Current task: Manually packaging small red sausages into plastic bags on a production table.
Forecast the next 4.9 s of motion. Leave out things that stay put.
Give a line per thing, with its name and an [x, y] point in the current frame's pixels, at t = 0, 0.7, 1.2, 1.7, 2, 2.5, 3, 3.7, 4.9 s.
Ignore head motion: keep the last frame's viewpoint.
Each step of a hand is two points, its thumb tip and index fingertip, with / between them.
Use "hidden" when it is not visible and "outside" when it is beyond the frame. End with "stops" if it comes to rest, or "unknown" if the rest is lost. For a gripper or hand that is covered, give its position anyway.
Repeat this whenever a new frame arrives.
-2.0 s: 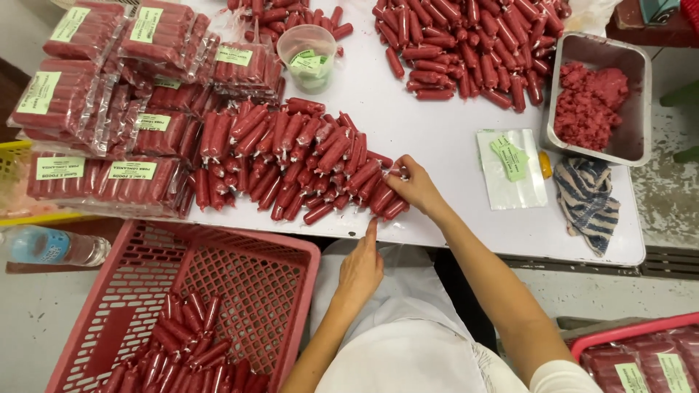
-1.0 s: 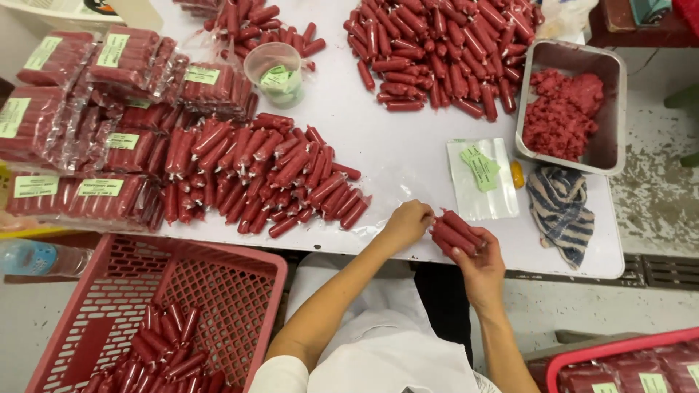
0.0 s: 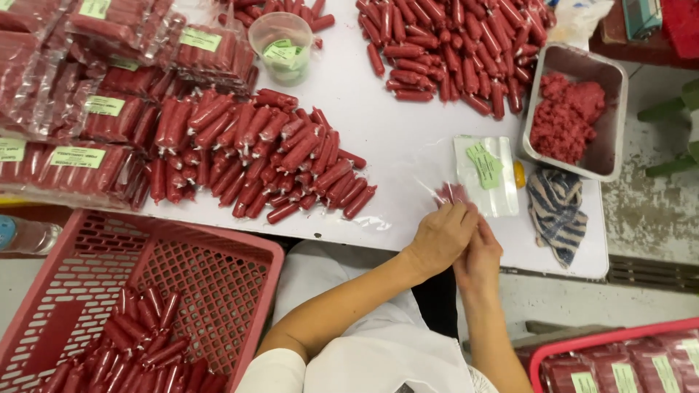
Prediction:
bunch of small red sausages: [453, 200] [439, 214] [442, 222] [437, 220] [437, 218] [442, 208] [451, 233] [323, 206] [370, 221]
clear plastic bag: [437, 178] [441, 211] [442, 224] [442, 223] [441, 220] [450, 223] [453, 234] [319, 203] [370, 219]
blue and beige striped cloth: [556, 212] [556, 212] [556, 212] [556, 212] [556, 212] [556, 212] [560, 231] [401, 205] [405, 239]
left hand: [465, 217]/[468, 220] [473, 250]/[468, 241] [432, 229]/[432, 215] [432, 205]/[433, 196] [429, 202]/[424, 198] [466, 245]/[460, 221] [440, 227]/[445, 229] [284, 183]/[300, 196] [359, 200]/[366, 212]
right hand: [465, 225]/[477, 211] [453, 232]/[455, 214] [453, 228]/[458, 210] [455, 238]/[438, 226] [450, 249]/[440, 228] [480, 251]/[468, 243] [554, 227]/[570, 215] [379, 196]/[387, 175] [384, 246]/[380, 234]

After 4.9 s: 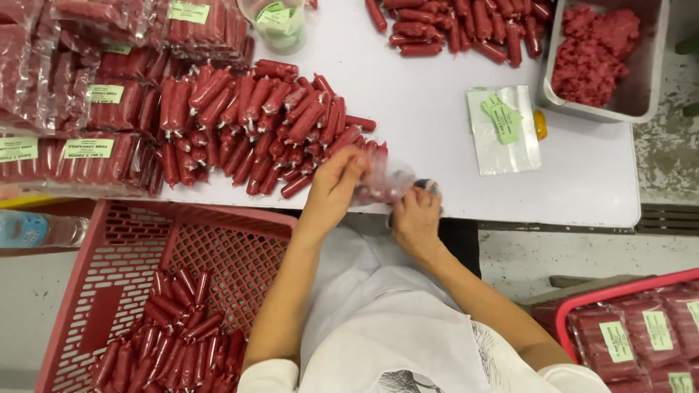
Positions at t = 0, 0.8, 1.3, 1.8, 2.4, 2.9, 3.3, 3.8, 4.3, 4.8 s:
bunch of small red sausages: [378, 180] [435, 155] [429, 157] [429, 157] [439, 154] [436, 162] [431, 165] [429, 165] [424, 161] [419, 172]
clear plastic bag: [378, 178] [438, 168] [429, 170] [429, 170] [439, 169] [438, 169] [432, 169] [430, 169] [426, 168] [419, 181]
blue and beige striped cloth: [418, 199] [603, 152] [595, 162] stops
small red sausage: hidden [378, 162] [377, 161] [412, 193] [463, 241] [457, 190] [437, 172] [430, 166] [426, 160] [419, 172]
left hand: [365, 159]/[374, 172] [450, 219]/[452, 203] [372, 173]/[384, 147] [414, 206]/[408, 172] [446, 169]/[446, 163] [426, 171]/[419, 156] [427, 171]/[419, 152] [414, 158]/[418, 145] [447, 183]/[457, 168] [420, 226]/[418, 215]
right hand: [397, 208]/[392, 196] [593, 152]/[610, 142] [504, 170]/[510, 159] [424, 199]/[427, 178] [461, 243]/[463, 226] [453, 201]/[457, 188] [438, 187]/[441, 178] [444, 185]/[441, 181] [454, 187]/[458, 171] [421, 192]/[427, 167]

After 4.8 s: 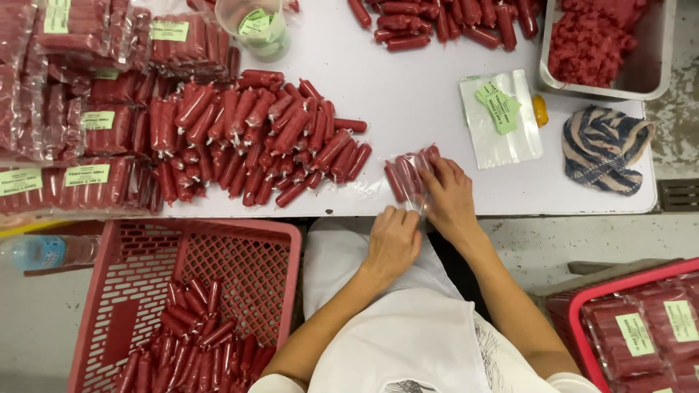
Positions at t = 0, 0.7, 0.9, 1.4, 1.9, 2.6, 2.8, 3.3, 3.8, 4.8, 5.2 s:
bunch of small red sausages: [413, 175] [408, 171] [414, 167] [414, 168] [411, 170] [417, 184] [424, 181] [415, 179] [424, 193] [416, 185] [413, 182]
clear plastic bag: [414, 183] [410, 179] [419, 179] [419, 181] [417, 183] [425, 192] [431, 192] [422, 188] [425, 186] [416, 183] [413, 182]
green paper label: hidden hidden [501, 107] [500, 108] [503, 108] [426, 192] [428, 186] [426, 187] [424, 188] [412, 184] [407, 182]
left hand: [418, 230]/[415, 219] [419, 221]/[418, 214] [422, 216]/[420, 206] [434, 217]/[437, 211] [432, 221]/[431, 219] [459, 222]/[462, 219] [417, 198]/[424, 189] [462, 196]/[465, 183] [441, 157]/[427, 144] [423, 202]/[419, 185] [400, 182]/[378, 150]
right hand: [417, 194]/[421, 169] [410, 188]/[414, 162] [432, 206]/[436, 165] [504, 119]/[512, 104] [510, 110]/[515, 104] [449, 197]/[442, 193] [436, 189]/[439, 197] [444, 255]/[437, 226] [451, 180]/[469, 145] [425, 204]/[422, 185] [431, 190]/[447, 155]

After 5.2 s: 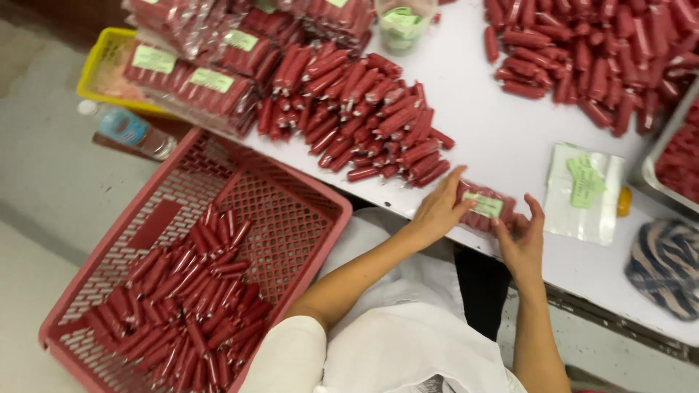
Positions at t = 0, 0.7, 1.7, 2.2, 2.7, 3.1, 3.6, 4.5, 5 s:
bunch of small red sausages: [484, 207] [498, 191] outside outside outside hidden hidden hidden hidden
clear plastic bag: [484, 207] [498, 191] outside outside outside hidden hidden hidden hidden
green paper label: [482, 204] [505, 185] outside outside outside hidden hidden hidden hidden
clear plastic bag: hidden hidden hidden hidden hidden [576, 177] [590, 190] [590, 260] [464, 211]
left hand: [472, 202]/[464, 165] [498, 197]/[498, 158] outside outside outside outside [533, 255]/[539, 253] [549, 261]/[569, 242] [470, 225]/[460, 225]
right hand: [495, 222]/[526, 198] [570, 268]/[568, 260] outside outside outside [487, 201]/[488, 191] [615, 249]/[615, 243] [629, 283]/[624, 275] [479, 232]/[486, 221]

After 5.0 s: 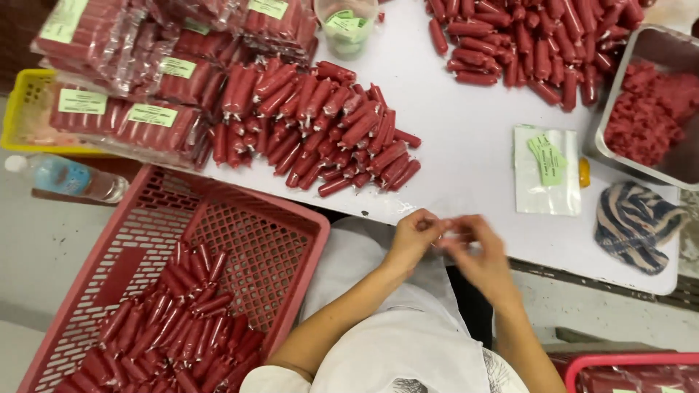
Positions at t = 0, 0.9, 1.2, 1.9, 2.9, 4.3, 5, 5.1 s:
clear plastic bag: [442, 213] hidden hidden [364, 258] [372, 269] [447, 190] [501, 234] [497, 218]
bunch of small red sausages: [394, 167] [394, 167] [389, 171] [396, 170] [403, 143] [491, 205] [504, 239] [492, 214]
left hand: [450, 223]/[440, 224] [364, 260]/[370, 257] [366, 263]/[372, 261] [354, 265]/[368, 254] [356, 263]/[361, 255] [499, 220]/[503, 219] [502, 244]/[504, 215] [476, 212]/[482, 195]
right hand: [459, 230]/[464, 218] [420, 154]/[422, 145] [395, 177]/[386, 168] [402, 168]/[400, 154] [385, 123]/[392, 115] [495, 232]/[508, 217] [491, 236]/[499, 226] [491, 227]/[499, 206]

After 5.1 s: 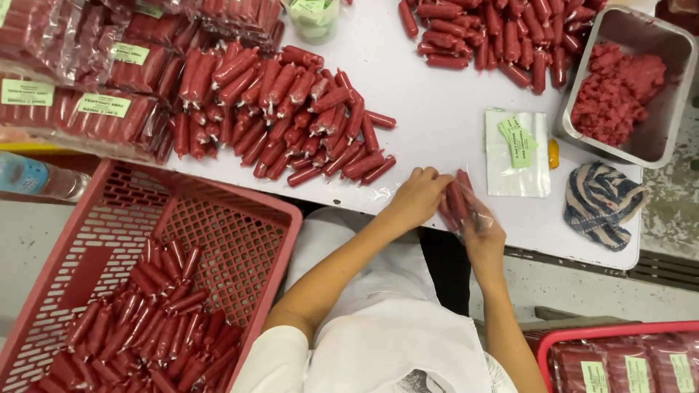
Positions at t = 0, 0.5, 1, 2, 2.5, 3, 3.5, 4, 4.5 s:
clear plastic bag: [463, 204] [460, 198] [456, 205] [458, 203] [460, 201] [457, 194] [460, 199] [455, 192] [453, 185]
bunch of small red sausages: [458, 200] [457, 194] [453, 203] [455, 198] [452, 194] [456, 186] [458, 193] [454, 190] [454, 179]
small red sausage: hidden hidden hidden [378, 172] [385, 165] [475, 223] [492, 243] [454, 195] [446, 178]
left hand: [445, 199]/[451, 182] [442, 185]/[448, 175] [435, 186]/[445, 171] [435, 186]/[437, 176] [392, 170]/[398, 159] [462, 232]/[474, 217] [438, 180]/[440, 169] [438, 192]/[441, 171] [470, 227]/[481, 193]
right hand: [457, 213]/[464, 192] [457, 217]/[461, 192] [457, 222]/[452, 212] [454, 236]/[456, 208] [453, 224]/[454, 195] [511, 250]/[522, 228] [505, 251]/[513, 248] [466, 209]/[465, 201] [480, 223]/[504, 210]

